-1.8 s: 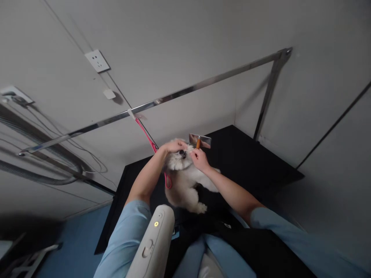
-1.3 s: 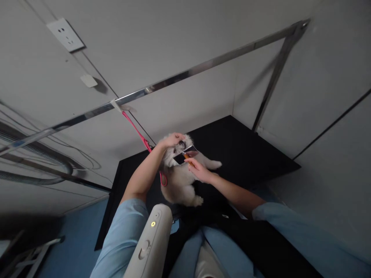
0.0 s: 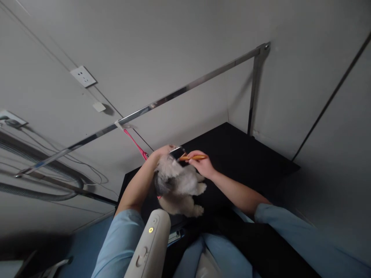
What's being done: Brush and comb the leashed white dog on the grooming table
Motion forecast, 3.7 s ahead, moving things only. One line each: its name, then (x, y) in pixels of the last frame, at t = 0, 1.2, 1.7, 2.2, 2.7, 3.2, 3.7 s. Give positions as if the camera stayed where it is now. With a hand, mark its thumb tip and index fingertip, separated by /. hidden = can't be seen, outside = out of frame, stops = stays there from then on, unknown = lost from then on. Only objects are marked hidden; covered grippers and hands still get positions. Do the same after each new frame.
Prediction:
slicker brush with orange handle: (184, 157) (187, 160) (179, 165) (184, 160) (183, 162) (176, 164) (171, 161)
left hand: (179, 154)/(178, 154) (179, 155)/(174, 158) (180, 147)/(175, 152) (179, 144)/(173, 150) (180, 145)/(175, 152) (168, 145)/(164, 152) (167, 145)/(164, 153)
right hand: (192, 155)/(193, 154) (190, 164)/(191, 162) (185, 166)/(185, 165) (186, 162)/(186, 161) (185, 163)/(184, 162) (177, 167)/(175, 166) (173, 167)/(171, 166)

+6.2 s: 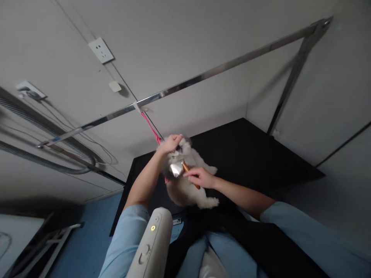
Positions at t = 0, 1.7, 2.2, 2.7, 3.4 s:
slicker brush with orange handle: (184, 170) (181, 177) (181, 168) (184, 168) (184, 183)
small fluffy white dog: (187, 175) (187, 169) hidden hidden (193, 167)
right hand: (188, 175)/(183, 173) (180, 183)/(175, 180) (183, 186)/(177, 178) (186, 187)/(180, 181) (180, 189)/(180, 183)

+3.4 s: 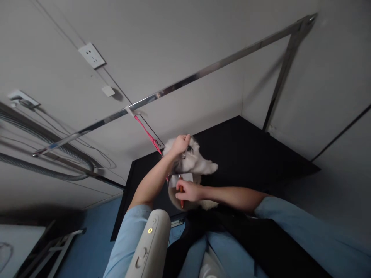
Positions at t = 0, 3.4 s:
slicker brush with orange handle: (181, 185) (204, 171)
small fluffy white dog: (189, 168) (181, 176)
left hand: (189, 134)/(185, 143) (202, 186)/(202, 180)
right hand: (177, 191)/(177, 185) (200, 184)/(199, 181)

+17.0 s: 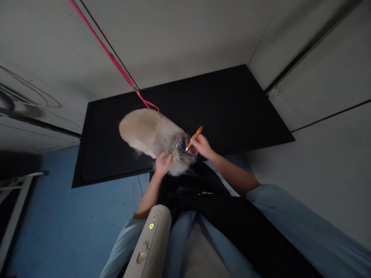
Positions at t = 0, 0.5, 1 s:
slicker brush with orange handle: (189, 144) (194, 135) (207, 135)
left hand: (173, 156)/(171, 156) (176, 158)/(174, 155) (179, 153)/(176, 150)

